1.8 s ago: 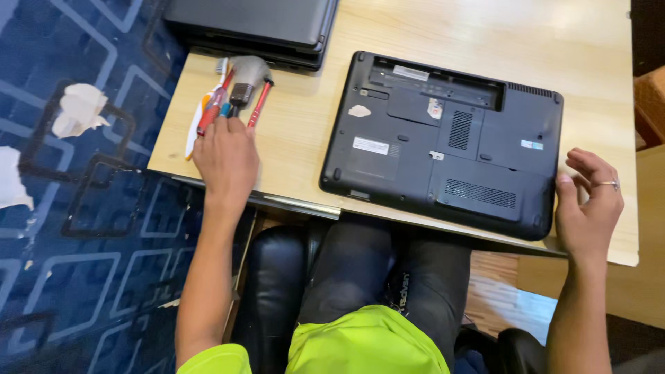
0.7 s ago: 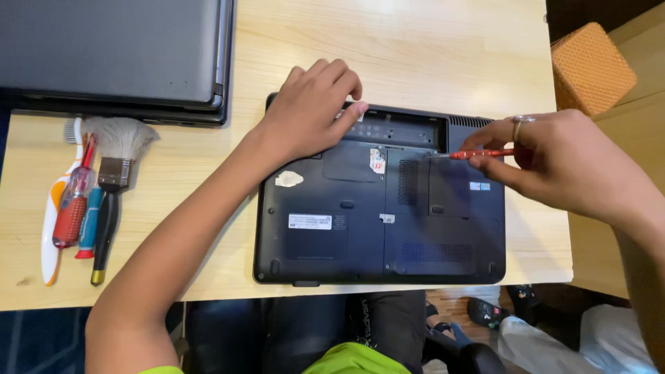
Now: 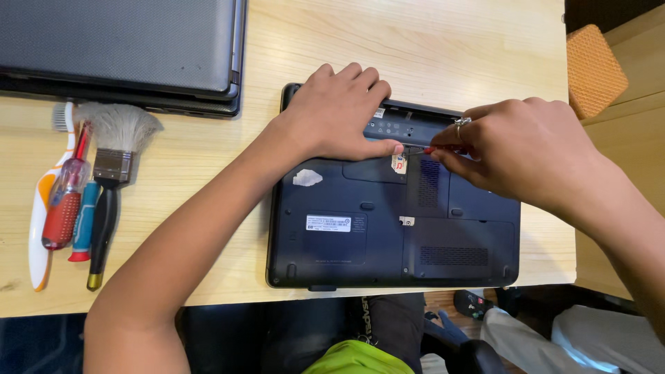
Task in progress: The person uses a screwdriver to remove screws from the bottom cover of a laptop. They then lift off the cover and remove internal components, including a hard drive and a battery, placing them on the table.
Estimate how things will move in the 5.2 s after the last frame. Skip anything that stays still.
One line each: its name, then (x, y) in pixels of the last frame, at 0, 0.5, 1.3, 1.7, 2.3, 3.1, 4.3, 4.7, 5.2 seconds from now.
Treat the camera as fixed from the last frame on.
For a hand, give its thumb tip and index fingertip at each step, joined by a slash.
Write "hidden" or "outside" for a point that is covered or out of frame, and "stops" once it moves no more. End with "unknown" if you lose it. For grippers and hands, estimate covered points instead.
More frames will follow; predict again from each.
small red precision screwdriver: (439, 150) (415, 148) (410, 152) stops
right hand: (438, 154)/(440, 145) (416, 146)/(477, 155) (440, 147)/(456, 160) (465, 135)/(448, 146) (429, 138)/(461, 154) (412, 145)/(450, 137) (418, 154)/(432, 128) (422, 153)/(440, 134) (437, 132)/(436, 134)

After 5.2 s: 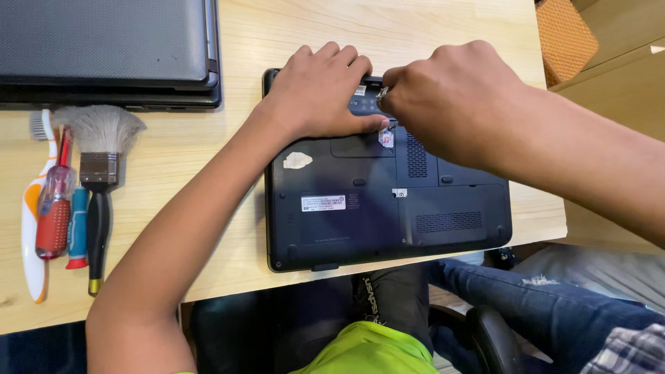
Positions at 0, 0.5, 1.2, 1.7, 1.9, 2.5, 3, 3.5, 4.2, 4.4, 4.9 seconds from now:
small red precision screwdriver: (395, 125) (397, 125) hidden hidden hidden hidden (443, 87) (471, 110) (422, 145) (418, 145) (407, 146)
small black access cover with sticker: (363, 142) (363, 142) (363, 142) (363, 142) (363, 142) (363, 142) (363, 142) (363, 142) (361, 136) (360, 132) (362, 129)
left hand: (387, 123)/(361, 73) (387, 123)/(361, 74) (386, 129)/(378, 107) (387, 131)/(370, 114) (386, 131)/(377, 113) (383, 131)/(388, 120) (393, 130)/(389, 125) (386, 117)/(383, 113) (370, 149)/(370, 123) stops
right hand: (417, 99)/(417, 102) (428, 102)/(418, 112) (434, 101)/(420, 110) (417, 104)/(417, 112) (431, 107)/(422, 118) (432, 106)/(434, 127) (458, 73)/(477, 81) (462, 109)/(490, 111) (418, 149)/(420, 139) (417, 152)/(417, 137) (409, 147)/(433, 140)

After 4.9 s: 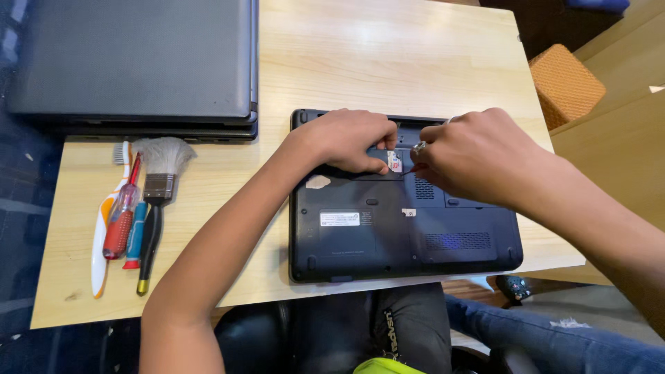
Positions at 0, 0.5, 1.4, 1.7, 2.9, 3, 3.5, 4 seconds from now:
right hand: (416, 170)/(437, 165) (421, 153)/(448, 156) (430, 166)/(425, 172) (424, 161)/(435, 162) (420, 171)/(430, 165) (399, 165)/(436, 160) (405, 157)/(438, 154) (408, 168)/(435, 156)

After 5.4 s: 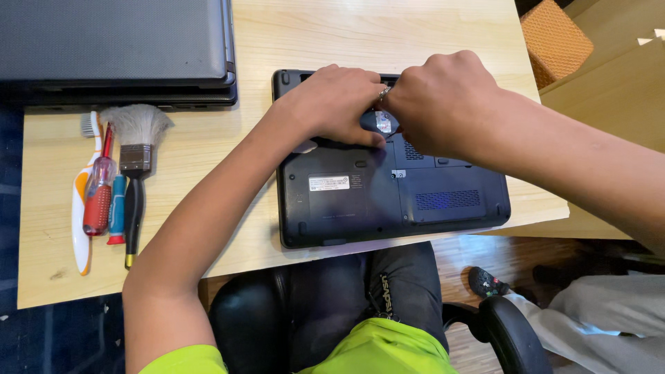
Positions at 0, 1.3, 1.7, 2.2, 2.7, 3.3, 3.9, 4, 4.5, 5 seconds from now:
small red precision screwdriver: hidden (462, 50) (404, 39) (407, 42) (402, 43) (413, 30) (411, 31) (413, 31) (412, 32) (420, 24)
small black access cover with sticker: (371, 122) (386, 67) (357, 58) (362, 59) (360, 51) (320, 47) (338, 24) (335, 26) (322, 34) (312, 34)
left hand: (384, 146)/(365, 112) (389, 72)/(392, 74) (364, 28)/(369, 69) (380, 35)/(384, 33) (369, 28)/(374, 27) (336, 19)/(339, 24) (337, 19)/(338, 19) (336, 27)/(336, 30) (332, 22)/(331, 21) (311, 59)/(316, 53)
right hand: (408, 124)/(400, 115) (432, 74)/(432, 56) (384, 55)/(388, 54) (385, 60)/(391, 60) (387, 57)/(382, 51) (405, 43)/(392, 41) (401, 44)/(392, 43) (405, 43)/(393, 43) (404, 44)/(394, 45) (435, 28)/(406, 44)

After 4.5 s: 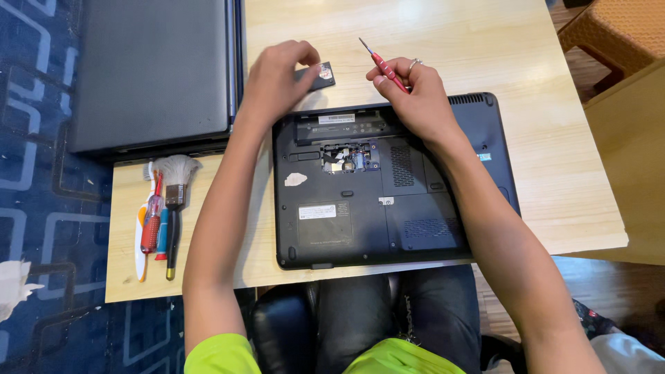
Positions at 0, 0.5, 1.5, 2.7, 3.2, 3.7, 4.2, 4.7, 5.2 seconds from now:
small red precision screwdriver: (383, 66) (382, 61) (380, 96) (450, 134) (433, 130) (413, 135) (402, 137) stops
left hand: (315, 68)/(313, 67) (283, 110)/(289, 103) (287, 127)/(284, 109) (317, 103)/(318, 104) (299, 92)/(305, 94) stops
right hand: (376, 79)/(369, 81) (394, 64)/(375, 79) (383, 101)/(384, 94) (444, 140)/(449, 132) (433, 135)/(441, 127) (412, 130)/(455, 120) (429, 112)/(434, 122) (403, 132)/(443, 118) (403, 127)/(439, 114)

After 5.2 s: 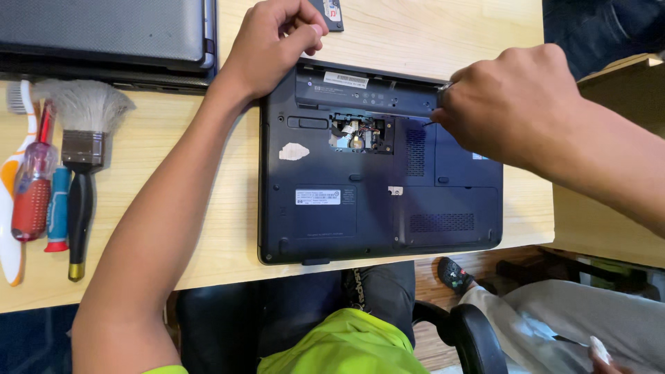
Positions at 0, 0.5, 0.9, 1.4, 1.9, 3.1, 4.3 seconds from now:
right hand: (436, 113)/(478, 108) (435, 120)/(471, 104) (442, 122)/(466, 104) (448, 110)/(463, 93) (421, 108)/(507, 129) (439, 123)/(504, 117) (458, 115)/(484, 136)

